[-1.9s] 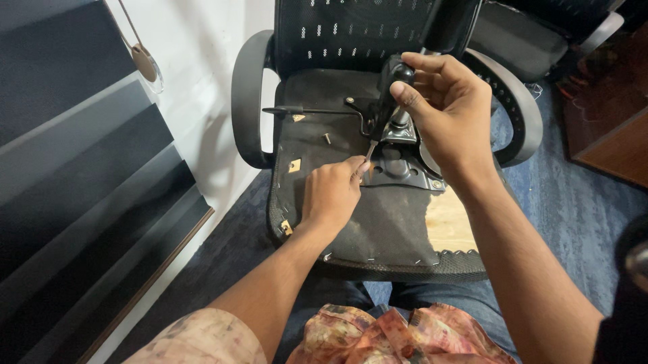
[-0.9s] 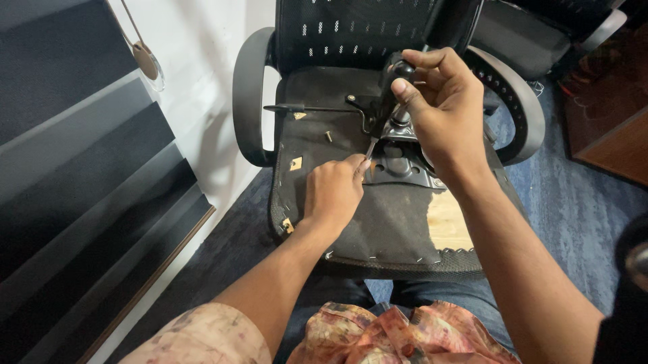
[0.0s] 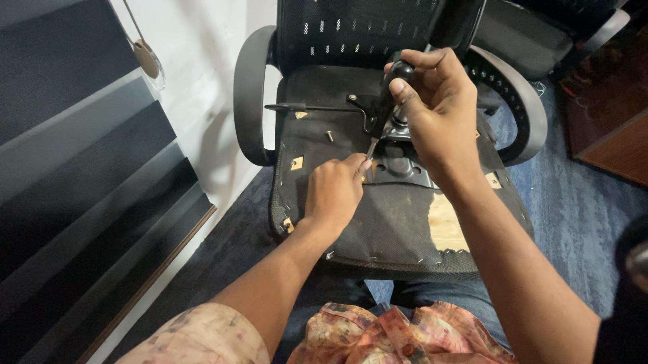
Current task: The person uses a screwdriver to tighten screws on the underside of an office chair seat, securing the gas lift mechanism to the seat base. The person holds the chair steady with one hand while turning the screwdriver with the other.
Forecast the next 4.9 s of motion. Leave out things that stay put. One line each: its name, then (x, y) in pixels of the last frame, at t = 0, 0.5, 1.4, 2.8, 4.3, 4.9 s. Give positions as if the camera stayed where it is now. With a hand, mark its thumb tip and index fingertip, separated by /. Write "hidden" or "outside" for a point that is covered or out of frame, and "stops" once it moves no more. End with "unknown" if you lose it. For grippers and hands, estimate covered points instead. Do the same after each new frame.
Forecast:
black-handled screwdriver: (386, 109) (391, 113) (395, 115) (469, 122) (501, 124) (494, 127)
left hand: (368, 160)/(363, 162) (368, 162)/(363, 162) (368, 163)/(363, 168) (391, 192)/(388, 173) (452, 222)/(458, 168) (454, 225)/(458, 174)
right hand: (394, 82)/(404, 59) (396, 85)/(415, 69) (395, 87)/(427, 71) (477, 89)/(503, 65) (517, 94)/(549, 73) (509, 99)/(534, 78)

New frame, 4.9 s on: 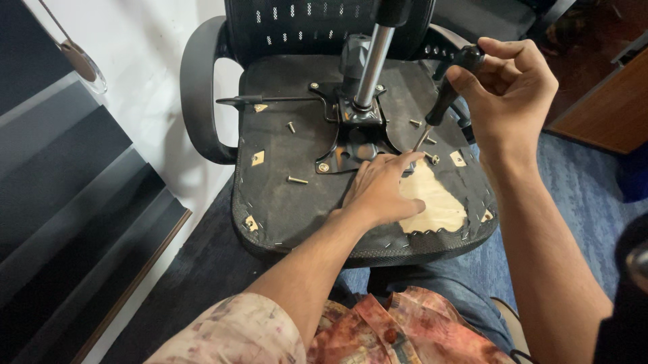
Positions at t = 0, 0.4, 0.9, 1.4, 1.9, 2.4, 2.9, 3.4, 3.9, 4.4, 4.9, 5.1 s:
black-handled screwdriver: (443, 102) (443, 101) (440, 101) (441, 100) (436, 104) (439, 106) (454, 108) (450, 111) (443, 113) stops
left hand: (417, 208)/(418, 154) (416, 206)/(419, 154) (414, 201)/(416, 152) (417, 198)/(413, 156) (417, 199)/(409, 166) (417, 198)/(409, 164) (417, 200)/(409, 164) (417, 200)/(410, 170) (413, 204)/(410, 179) stops
right hand: (454, 71)/(477, 47) (456, 74)/(478, 54) (450, 69)/(472, 47) (447, 55)/(475, 57) (449, 66)/(469, 61) (450, 53)/(473, 66) (486, 58)/(498, 53) (471, 52)/(488, 62) (471, 53)/(481, 64) (486, 62)/(487, 63) (486, 57)/(489, 57) (472, 47)/(482, 62)

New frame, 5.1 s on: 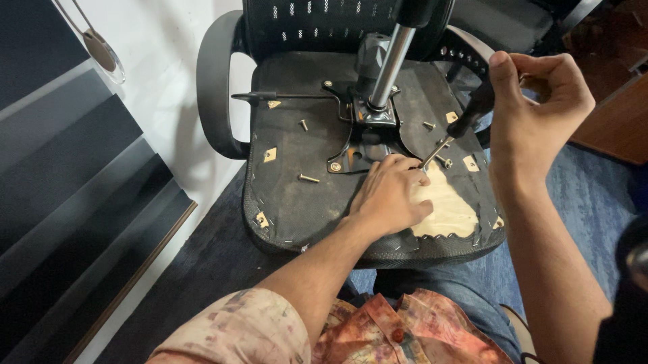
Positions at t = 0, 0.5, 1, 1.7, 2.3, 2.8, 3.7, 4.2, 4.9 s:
right hand: (499, 50)/(508, 66) (505, 50)/(512, 68) (512, 54)/(523, 67) (502, 54)/(519, 65) (517, 55)/(521, 63) (522, 60)/(521, 60) (513, 56)/(517, 62) (517, 51)/(525, 71) (509, 53)/(523, 59)

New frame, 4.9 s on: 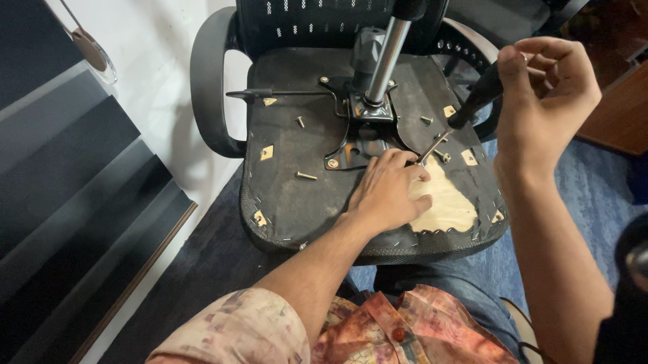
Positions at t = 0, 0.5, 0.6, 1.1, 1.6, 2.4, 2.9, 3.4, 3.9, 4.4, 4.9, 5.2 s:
right hand: (505, 48)/(520, 54) (508, 47)/(521, 57) (511, 51)/(526, 52) (506, 56)/(513, 54) (511, 53)/(527, 48) (509, 47)/(521, 56) (518, 52)/(520, 55) (526, 43)/(534, 39) (523, 45)/(527, 44) (518, 51)/(523, 53) (506, 51)/(520, 45) (508, 48)/(515, 67)

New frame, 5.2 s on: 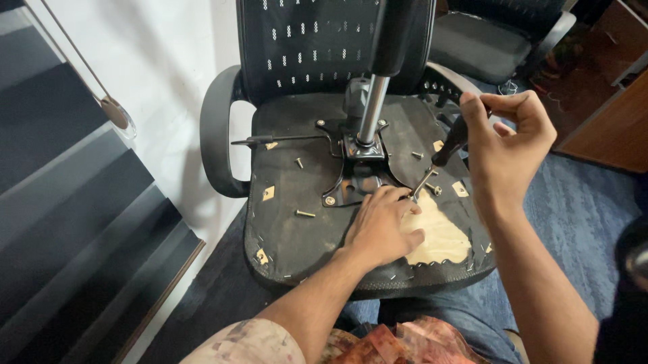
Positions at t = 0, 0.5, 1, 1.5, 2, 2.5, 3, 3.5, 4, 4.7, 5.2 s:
left hand: (419, 235)/(415, 212) (419, 232)/(417, 212) (418, 232)/(416, 214) (418, 235)/(416, 215) (410, 226)/(404, 200) (416, 201)/(410, 196) (414, 199)/(410, 193) (417, 201)/(407, 198) stops
right hand: (472, 100)/(480, 115) (467, 92)/(474, 96) (471, 95)/(476, 97) (475, 94)/(479, 94) (475, 100)/(478, 96) (457, 101)/(467, 107) (466, 98)/(470, 95) (473, 98)/(472, 95) (482, 108)/(486, 105) (473, 104)/(477, 100) (481, 99)/(489, 105)

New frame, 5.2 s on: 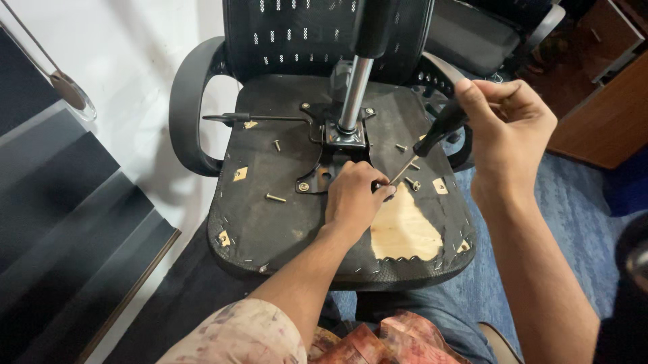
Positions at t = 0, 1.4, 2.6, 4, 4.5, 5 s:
black-handled screwdriver: (432, 136) (418, 135) (423, 133) (420, 135) (424, 135) (425, 138)
right hand: (464, 83)/(471, 90) (444, 79)/(449, 81) (462, 90)/(464, 88) (445, 89)/(449, 84) (446, 85)/(454, 77) (445, 77)/(453, 81)

